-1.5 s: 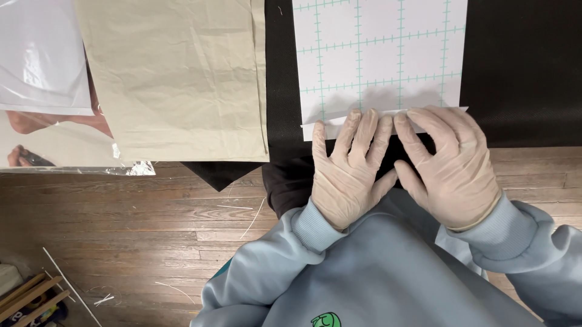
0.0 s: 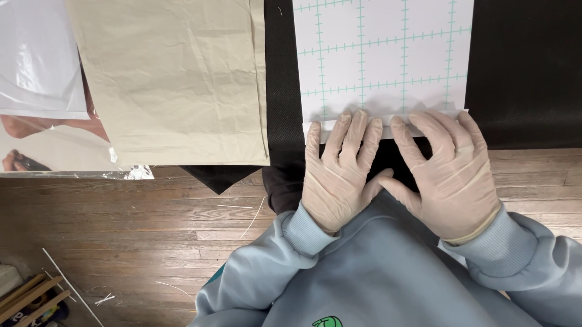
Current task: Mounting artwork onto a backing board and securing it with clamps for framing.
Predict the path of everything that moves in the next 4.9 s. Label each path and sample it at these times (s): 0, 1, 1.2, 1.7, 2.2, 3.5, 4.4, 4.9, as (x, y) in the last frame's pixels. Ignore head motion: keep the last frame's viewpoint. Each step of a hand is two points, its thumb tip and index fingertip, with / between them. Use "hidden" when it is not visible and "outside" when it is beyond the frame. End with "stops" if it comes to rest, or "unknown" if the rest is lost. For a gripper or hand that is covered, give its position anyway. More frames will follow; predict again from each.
left hand: (388, 176)/(376, 120) (385, 174)/(375, 120) (386, 174)/(373, 120) (385, 172)/(373, 120) (383, 171)/(373, 120) (380, 174)/(364, 124) (371, 175)/(349, 124) (380, 178)/(364, 122)
right hand: (378, 181)/(396, 125) (376, 183)/(396, 125) (378, 181)/(396, 123) (384, 178)/(400, 121) (386, 179)/(399, 123) (403, 175)/(420, 123) (418, 175)/(434, 125) (397, 179)/(401, 119)

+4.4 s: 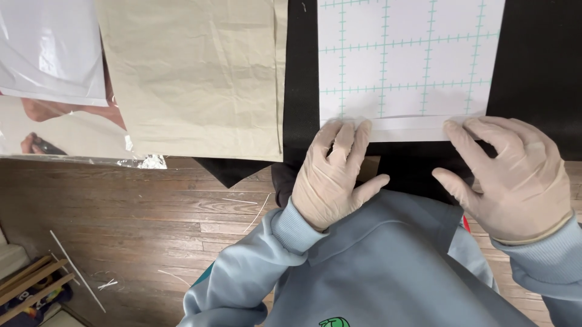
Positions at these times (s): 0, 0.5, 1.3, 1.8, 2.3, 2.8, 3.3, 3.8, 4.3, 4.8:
white adhesive board with green grid: (407, 62) (400, 56) (399, 56) (402, 59) (403, 60) (399, 60) (365, 23) (365, 23) (365, 23) hidden
left hand: (385, 176)/(366, 123) (394, 179)/(382, 121) (395, 174)/(386, 122) (387, 172)/(360, 123) (364, 159)/(342, 125) (352, 157)/(329, 119) (328, 160)/(329, 149) (234, 156)/(215, 162) (99, 132)/(47, 121) (118, 139)/(53, 124)
right hand: (432, 178)/(453, 128) (412, 181)/(419, 121) (407, 171)/(407, 125) (444, 165)/(455, 124) (462, 163)/(475, 124) (472, 150)/(474, 128) (500, 146)/(515, 142) (509, 112)/(515, 117) unknown

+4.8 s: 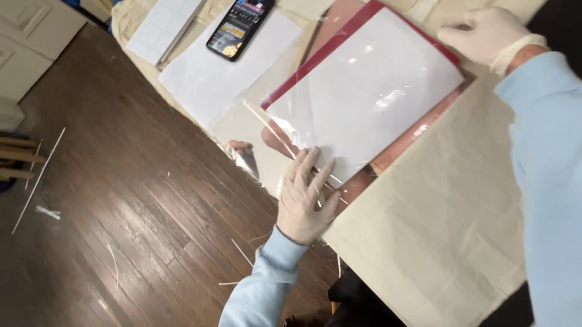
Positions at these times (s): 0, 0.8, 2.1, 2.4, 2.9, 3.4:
right hand: (443, 31)/(455, 21) (436, 49)/(450, 46) (492, 33)/(483, 33) (486, 26)/(474, 34) (439, 48)/(465, 59) (435, 50)/(448, 40)

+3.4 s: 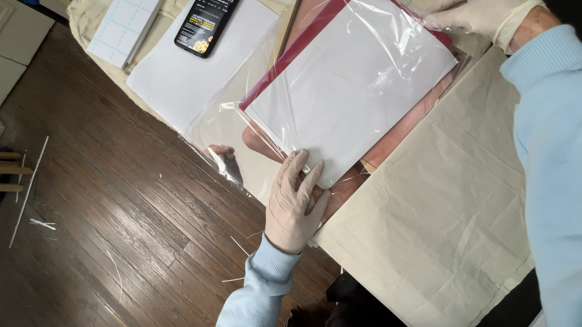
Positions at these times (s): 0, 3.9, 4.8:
left hand: (326, 194)/(320, 163) outside outside

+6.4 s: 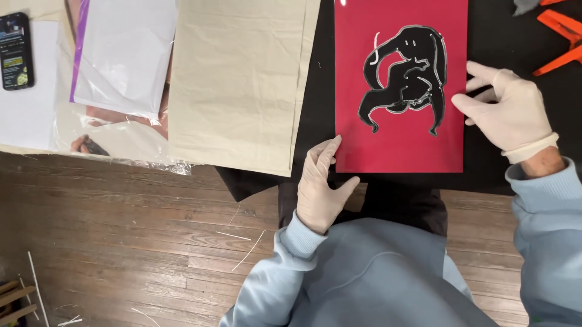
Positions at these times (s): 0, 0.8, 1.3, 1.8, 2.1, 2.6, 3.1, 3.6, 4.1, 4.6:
red art print with black figure: (401, 80) (409, 80) (405, 75) (408, 77) (413, 75) (409, 82) (406, 85) (404, 90) (398, 96) (402, 98)
narrow white board strip: hidden outside (460, 38) (527, 178) (499, 156) (480, 153) (473, 150) (468, 146) (459, 146) (461, 146)
left hand: (358, 181)/(338, 134) (350, 184)/(336, 167) (346, 173)/(345, 158) (353, 179)/(334, 147) (354, 182)/(336, 146) (351, 179)/(340, 150) (348, 177)/(338, 149) (344, 171)/(335, 145) (341, 167)/(331, 144) (346, 167)/(337, 143)
right hand: (459, 97)/(467, 66) outside unknown

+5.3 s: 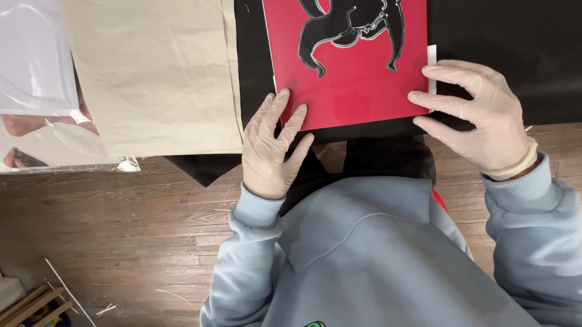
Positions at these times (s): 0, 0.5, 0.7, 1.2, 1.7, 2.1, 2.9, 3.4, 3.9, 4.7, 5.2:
red art print with black figure: (349, 41) (351, 60) (352, 65) (353, 64) (351, 60) (349, 59) (353, 55) (353, 56) (350, 56) (350, 58) (347, 78)
left hand: (309, 136)/(303, 104) (307, 133)/(302, 106) (308, 134)/(302, 104) (310, 134)/(302, 104) (308, 133)/(301, 105) (307, 132)/(300, 103) (313, 133)/(300, 105) (338, 126)/(299, 104) (349, 122)/(300, 93) (349, 123)/(300, 90) (306, 138)/(288, 97)
right hand: (417, 120)/(414, 98) (420, 121)/(415, 97) (423, 114)/(421, 96) (419, 121)/(418, 91) (422, 121)/(421, 93) (420, 117)/(421, 93) (420, 59)/(440, 29) (425, 54)/(438, 37) (419, 54)/(434, 39) (408, 110)/(408, 96) (396, 120)/(392, 114)

